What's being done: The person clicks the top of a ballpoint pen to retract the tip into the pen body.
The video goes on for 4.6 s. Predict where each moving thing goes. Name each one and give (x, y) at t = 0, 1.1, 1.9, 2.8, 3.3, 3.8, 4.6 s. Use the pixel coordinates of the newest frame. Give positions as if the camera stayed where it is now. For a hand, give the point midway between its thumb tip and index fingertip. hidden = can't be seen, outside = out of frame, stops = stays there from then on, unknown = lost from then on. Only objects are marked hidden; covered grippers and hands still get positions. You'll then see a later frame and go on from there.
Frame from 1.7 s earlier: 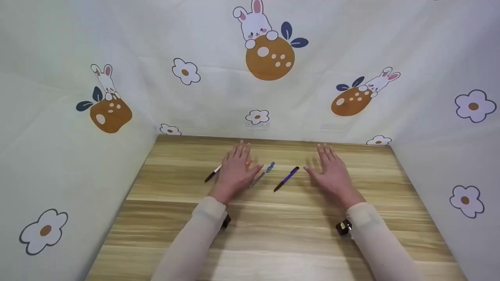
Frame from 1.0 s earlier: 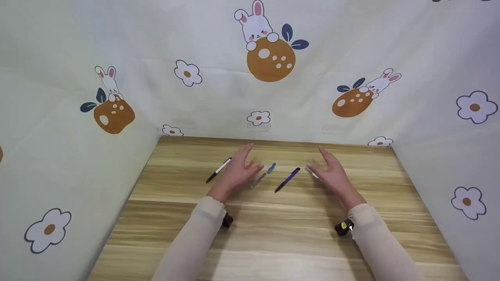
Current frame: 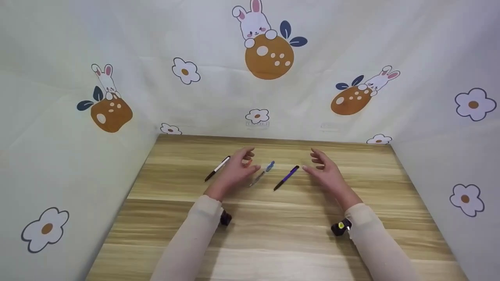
left hand: (254, 159) (245, 164) (233, 164) (221, 164) (218, 166) (214, 169) (212, 173)
right hand: (305, 160) (288, 159) (276, 158) (261, 157) (257, 155) (250, 155) (241, 156)

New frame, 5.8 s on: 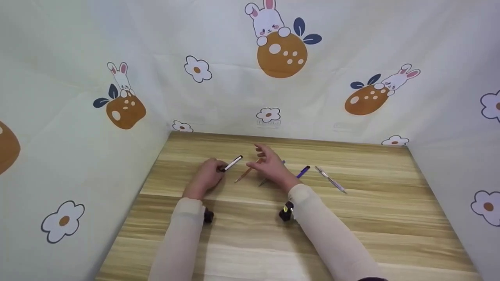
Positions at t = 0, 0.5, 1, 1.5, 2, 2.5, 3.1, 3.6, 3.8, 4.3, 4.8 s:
black and white ballpoint pen: (227, 167) (228, 167) (234, 163) (245, 163) (257, 162) (263, 163) (268, 163) (271, 163) (272, 163) (274, 161) (276, 161)
left hand: (222, 174) (222, 172) (229, 169) (240, 170) (251, 171) (259, 172) (265, 172) (268, 173) (269, 173) (271, 171) (273, 171)
right hand: (247, 156) (249, 156) (253, 154) (260, 150) (265, 148) (266, 149) (267, 149) (269, 149) stops

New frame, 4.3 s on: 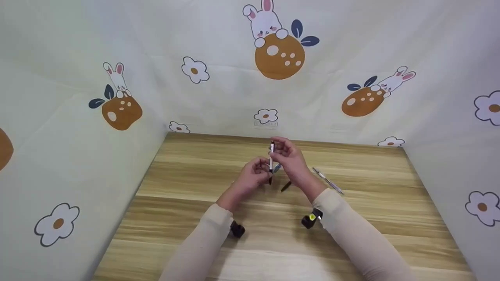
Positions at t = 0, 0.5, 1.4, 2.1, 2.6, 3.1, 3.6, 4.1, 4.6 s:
black and white ballpoint pen: (271, 162) (273, 162) (275, 162) (274, 161) (272, 160) (267, 160) (257, 158) (250, 158) (242, 160)
left hand: (268, 172) (270, 172) (271, 170) (271, 170) (269, 170) (263, 169) (253, 167) (248, 166) (238, 166)
right hand: (267, 149) (270, 149) (271, 148) (271, 146) (270, 147) (268, 148) (264, 152) (261, 154) (256, 154)

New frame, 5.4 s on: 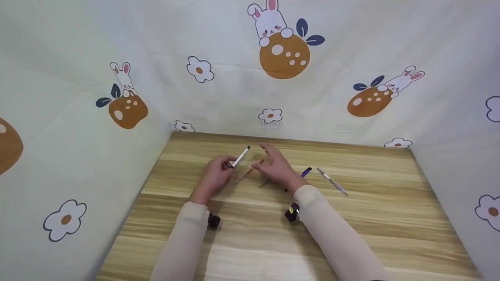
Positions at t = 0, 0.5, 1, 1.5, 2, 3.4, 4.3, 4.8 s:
left hand: (232, 168) (228, 169) (227, 170) (225, 170) (224, 171) (237, 170) (245, 174) (245, 176)
right hand: (253, 156) (247, 157) (244, 159) (245, 159) (246, 160) (260, 162) stops

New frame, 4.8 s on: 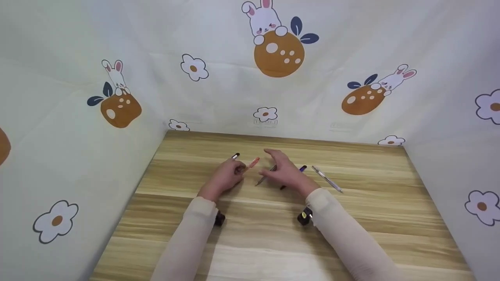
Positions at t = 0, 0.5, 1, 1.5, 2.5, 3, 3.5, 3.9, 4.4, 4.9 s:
orange ballpoint pen: (247, 169) (248, 169) (249, 168) (255, 164) (273, 164) (277, 165) (280, 165) stops
left hand: (241, 174) (243, 173) (242, 172) (250, 169) (269, 172) (274, 175) (276, 175) (279, 175) stops
right hand: (259, 163) (260, 163) (263, 161) (268, 155) (276, 151) stops

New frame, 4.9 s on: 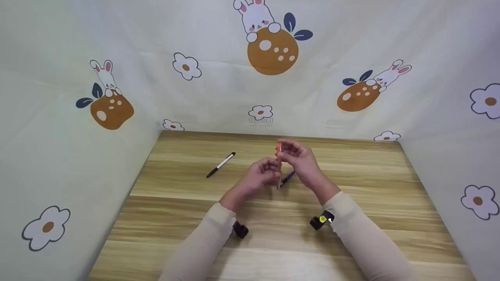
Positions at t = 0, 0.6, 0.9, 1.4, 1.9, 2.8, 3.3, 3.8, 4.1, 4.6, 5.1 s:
orange ballpoint pen: (279, 165) (279, 165) (278, 165) (277, 164) (274, 164) (264, 163) (258, 163) (253, 165) (249, 165) (244, 164) (238, 164)
left hand: (277, 173) (276, 173) (274, 174) (274, 174) (270, 173) (259, 171) (252, 171) (248, 170) (245, 169) (239, 169) (234, 169)
right hand: (274, 149) (274, 150) (274, 150) (274, 149) (274, 149) (272, 152) (269, 153) (266, 154) (263, 154) (258, 153) (252, 156)

